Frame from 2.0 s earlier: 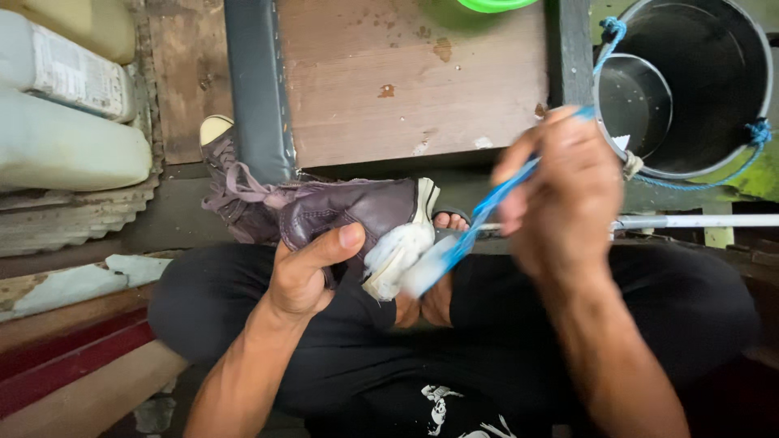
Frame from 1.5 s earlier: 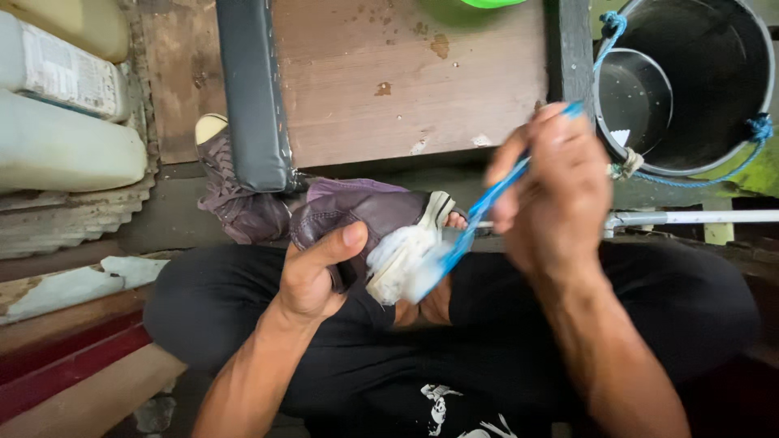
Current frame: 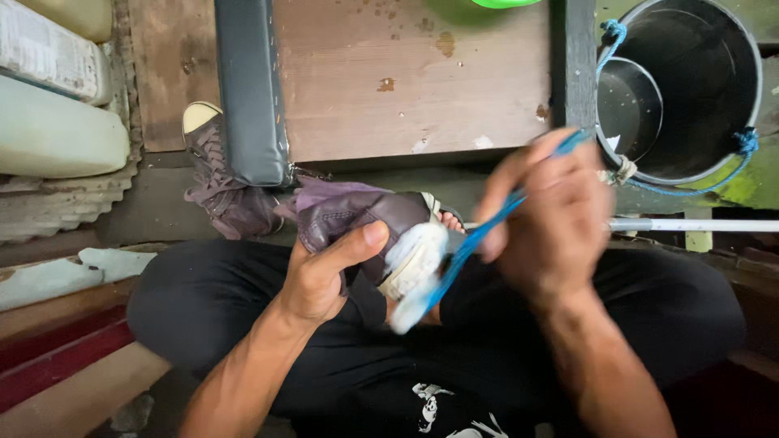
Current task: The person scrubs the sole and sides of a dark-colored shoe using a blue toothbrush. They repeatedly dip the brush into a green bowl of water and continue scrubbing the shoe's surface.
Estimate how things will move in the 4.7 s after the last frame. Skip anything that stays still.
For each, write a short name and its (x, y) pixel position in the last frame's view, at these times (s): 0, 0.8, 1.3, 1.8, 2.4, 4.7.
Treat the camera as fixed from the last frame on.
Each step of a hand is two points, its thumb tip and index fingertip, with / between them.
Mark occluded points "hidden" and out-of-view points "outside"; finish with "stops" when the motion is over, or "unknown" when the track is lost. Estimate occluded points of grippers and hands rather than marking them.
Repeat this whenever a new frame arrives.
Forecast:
dark purple high-top sneaker: (365, 225) (363, 223) (382, 246) hidden outside (262, 190)
blue toothbrush: (487, 229) (616, 184) (666, 221) outside outside outside
left hand: (383, 225)/(396, 217) (383, 230)/(395, 213) (418, 268)/(433, 234) unknown
right hand: (536, 158)/(540, 152) (732, 116)/(700, 125) outside outside outside outside

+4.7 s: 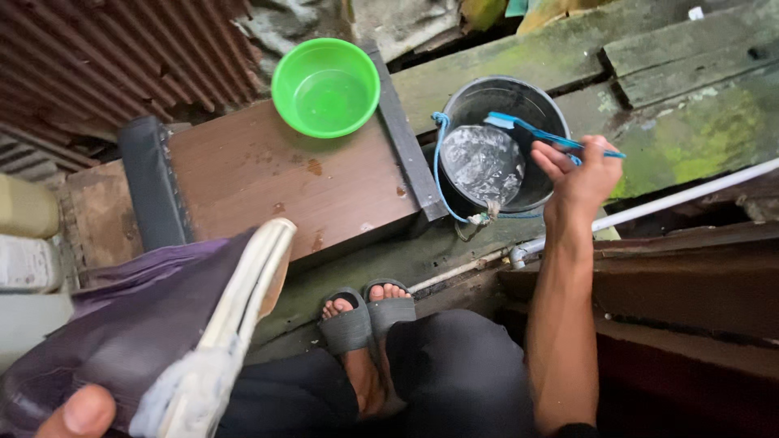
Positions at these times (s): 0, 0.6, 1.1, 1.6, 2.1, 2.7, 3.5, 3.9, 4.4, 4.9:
dark purple high-top sneaker: (146, 335) (183, 379) (165, 394) (196, 390) (170, 401) (157, 397) (197, 373) (195, 365) (201, 362) (206, 355)
blue toothbrush: (553, 137) (533, 172) (554, 133) (379, 331) (355, 352) (398, 339) (322, 362) (339, 339) stops
left hand: (16, 422)/(48, 357) (177, 393)/(197, 335) (183, 408)/(208, 367) (183, 429)/(221, 371) (173, 430)/(211, 386) (204, 407)/(235, 399) (240, 368)/(249, 381) (241, 356)/(254, 371) (248, 355)/(268, 348) (253, 353)/(268, 352)
right hand: (594, 139)/(581, 141) (557, 167)/(580, 165) (627, 210)/(623, 227) (412, 347)/(416, 345) (378, 378)/(370, 363) (403, 341)/(409, 325) (310, 357)/(359, 329) (322, 343)/(372, 318) (321, 342)/(374, 314) (323, 337)/(379, 310)

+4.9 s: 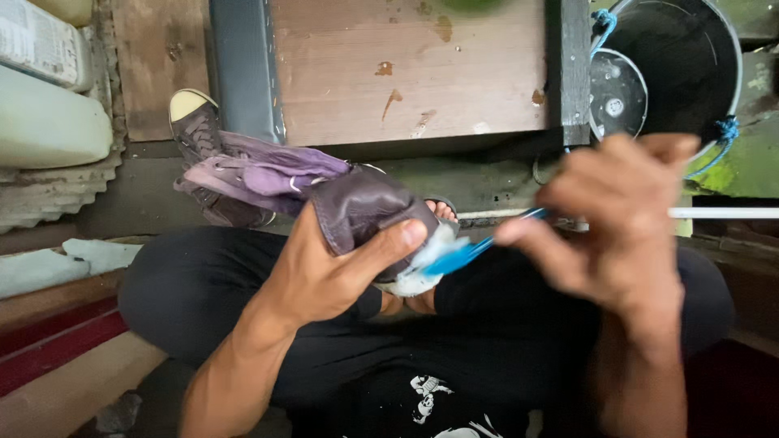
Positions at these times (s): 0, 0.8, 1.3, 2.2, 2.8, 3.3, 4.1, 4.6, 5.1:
dark purple high-top sneaker: (347, 207) (359, 203) (360, 202) (366, 203) (391, 202) (402, 197) (360, 203) (367, 204) (367, 203)
blue toothbrush: (493, 240) (474, 255) (472, 253) (520, 232) (492, 264) (497, 259) (484, 255) (511, 243) (516, 237)
left hand: (417, 224)/(417, 228) (421, 223)/(424, 220) (418, 215)/(419, 218) (425, 226)/(425, 223) (435, 231)/(426, 237) (448, 222)/(435, 240) (424, 226)/(417, 221) (430, 227)/(426, 236) (428, 226)/(424, 235)
right hand: (480, 233)/(548, 224) (478, 245)/(542, 228) (477, 240)/(544, 227) (509, 242)/(576, 227) (493, 263)/(562, 238) (494, 258)/(562, 237) (479, 247)/(550, 233) (496, 245)/(568, 230) (504, 245)/(571, 227)

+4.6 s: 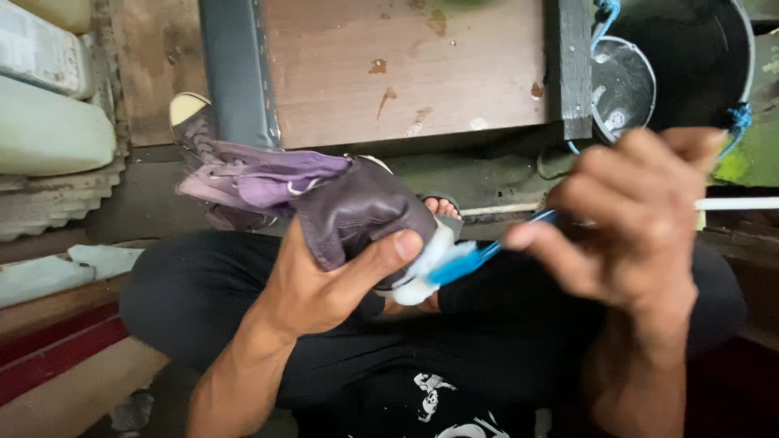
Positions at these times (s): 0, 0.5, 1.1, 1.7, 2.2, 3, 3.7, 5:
blue toothbrush: (502, 245) (506, 238) (482, 251) (459, 267) (458, 266) (467, 260) (486, 254) (482, 270)
left hand: (411, 232)/(409, 241) (410, 231)/(409, 240) (410, 232)/(405, 237) (414, 237)/(409, 241) (406, 234)/(412, 229) (409, 224)/(419, 232) (406, 219)/(405, 227) (410, 248)/(416, 245)
right hand: (485, 248)/(561, 230) (492, 247)/(564, 227) (469, 250)/(542, 226) (462, 265)/(539, 236) (456, 256)/(533, 235) (461, 252)/(539, 232) (469, 254)/(549, 239) (487, 266)/(551, 236)

